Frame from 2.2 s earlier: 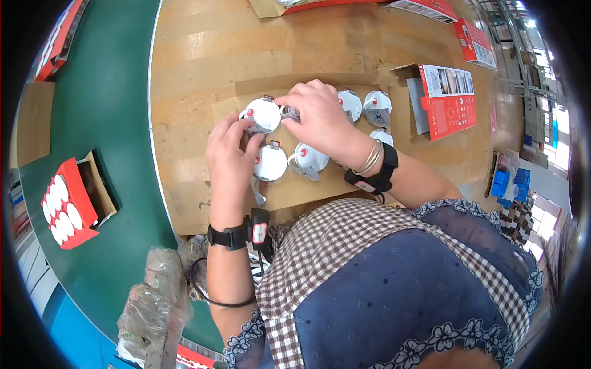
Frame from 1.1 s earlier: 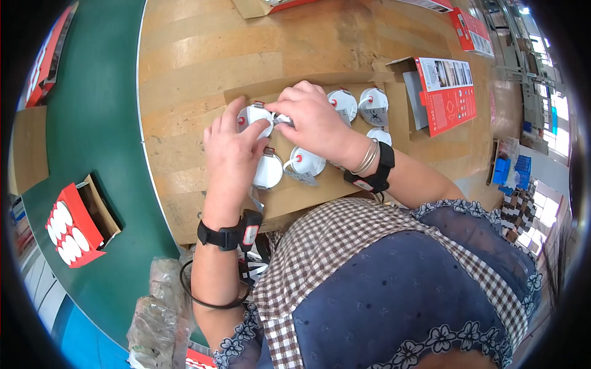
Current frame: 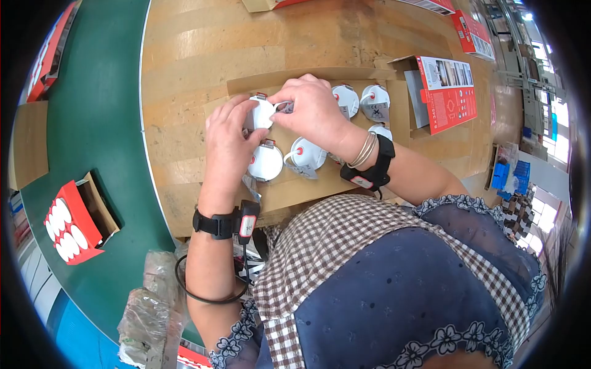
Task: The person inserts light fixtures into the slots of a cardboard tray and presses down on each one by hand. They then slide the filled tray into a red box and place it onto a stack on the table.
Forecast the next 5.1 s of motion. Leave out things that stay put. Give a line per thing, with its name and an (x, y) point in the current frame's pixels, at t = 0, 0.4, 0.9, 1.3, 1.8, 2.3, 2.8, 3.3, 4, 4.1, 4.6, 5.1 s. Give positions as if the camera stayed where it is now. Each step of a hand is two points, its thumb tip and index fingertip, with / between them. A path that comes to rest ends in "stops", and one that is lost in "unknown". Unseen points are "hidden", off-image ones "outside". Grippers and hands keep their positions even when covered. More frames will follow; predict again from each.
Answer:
red cardboard box with tray of eight lights: (316, 134) (316, 134) (316, 134) (316, 134) (316, 134) (321, 140) (347, 165) (340, 165) (403, 161) (420, 158) (476, 104) (465, 105)
right hand: (274, 118)/(272, 106) (274, 119)/(272, 107) (273, 119)/(272, 108) (285, 107)/(281, 94) (403, 121)/(414, 102) (381, 151)/(392, 107) (401, 187)/(404, 160) (405, 181)/(406, 146) (462, 144)/(453, 133) (473, 134)/(464, 128) (500, 78)/(493, 80) (488, 89)/(480, 82)

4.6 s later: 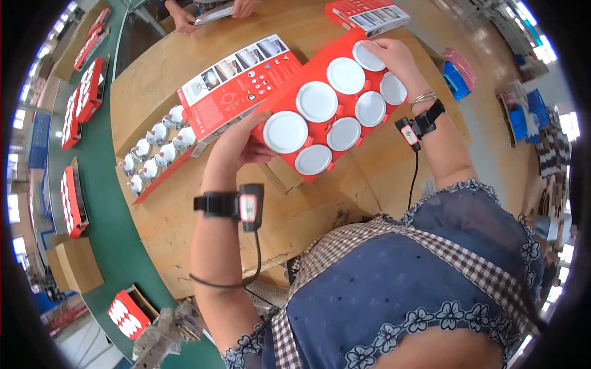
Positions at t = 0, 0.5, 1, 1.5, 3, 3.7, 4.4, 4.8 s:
red cardboard box with tray of eight lights: (332, 111) (328, 120) (297, 146) (225, 221) (98, 211) stops
red cardboard box with tray of eight lights: (157, 150) (157, 150) (157, 150) (157, 150) (167, 122) (201, 148) stops
left hand: (264, 107)/(269, 122) (286, 143)/(272, 132) (322, 166)/(271, 143) (195, 284)/(181, 264) (119, 176)/(120, 176) (149, 196)/(149, 193) (152, 206)/(150, 204) (216, 152)/(212, 142)
right hand: (363, 44)/(367, 50) (370, 65)/(365, 63) (364, 98)/(365, 96) (312, 120)/(290, 105) (291, 42)/(298, 23) (341, 48)/(345, 45) (245, 78)/(241, 67) (231, 134)/(235, 129)

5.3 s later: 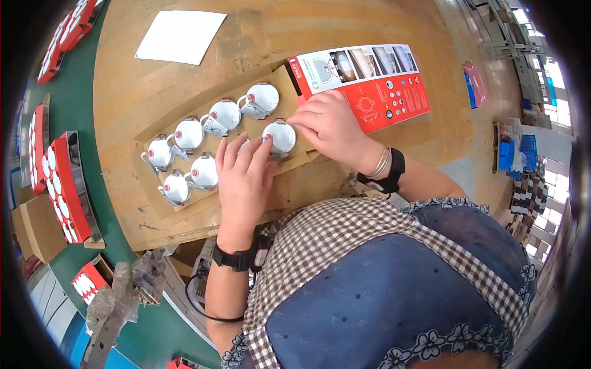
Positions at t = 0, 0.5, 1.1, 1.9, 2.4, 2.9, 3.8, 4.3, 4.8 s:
left hand: (265, 164)/(268, 143) (259, 162)/(261, 150) (263, 146)/(263, 127) (255, 127)/(255, 102) (249, 134)/(254, 117) (229, 155)/(230, 142) (230, 153)/(230, 140) (213, 169)/(213, 155) (217, 179)/(216, 168)
right hand: (298, 127)/(295, 123) (297, 129)/(293, 126) (280, 101)/(275, 96) (286, 95)/(280, 91) (283, 95)/(278, 90) (238, 114)/(232, 97) (239, 107)/(232, 95) (243, 104)/(232, 94) (253, 135)/(252, 131)

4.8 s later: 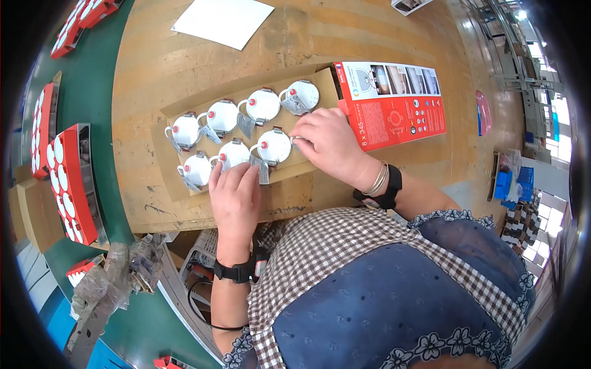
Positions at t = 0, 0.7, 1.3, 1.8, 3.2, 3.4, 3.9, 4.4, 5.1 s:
left hand: (252, 179)/(255, 168) (260, 174)/(259, 168) (270, 162)/(269, 151) (271, 164)/(275, 153) (272, 156)/(273, 142) (273, 156)/(273, 143) stops

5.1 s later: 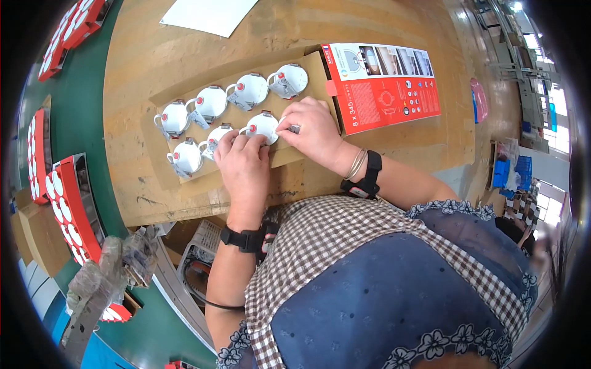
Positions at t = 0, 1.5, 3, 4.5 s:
left hand: (264, 149)/(262, 141) (253, 155)/(248, 143) (228, 159)/(225, 143) (232, 157)/(230, 143)
right hand: (280, 133)/(284, 133) (291, 116)/(287, 110) (249, 139)/(246, 132) (249, 138)/(250, 139)

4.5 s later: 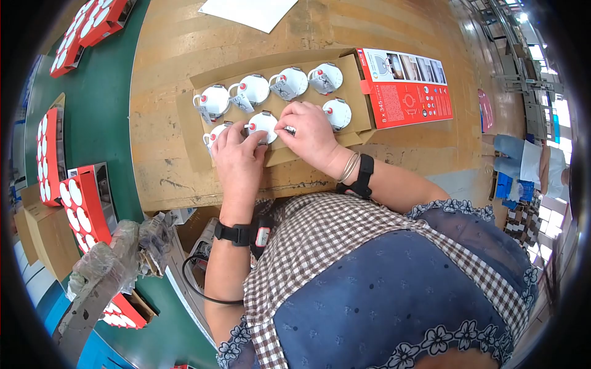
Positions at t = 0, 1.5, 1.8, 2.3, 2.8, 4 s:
left hand: (262, 148)/(262, 134) (251, 144)/(247, 131) (226, 124)/(226, 112) (242, 114)/(239, 102) (218, 138)/(215, 127) (222, 149)/(219, 138)
right hand: (280, 131)/(281, 132) (294, 102)/(289, 97) (266, 84)/(264, 77) (278, 85)/(272, 80) (267, 93)/(263, 85) (242, 141)/(242, 132)

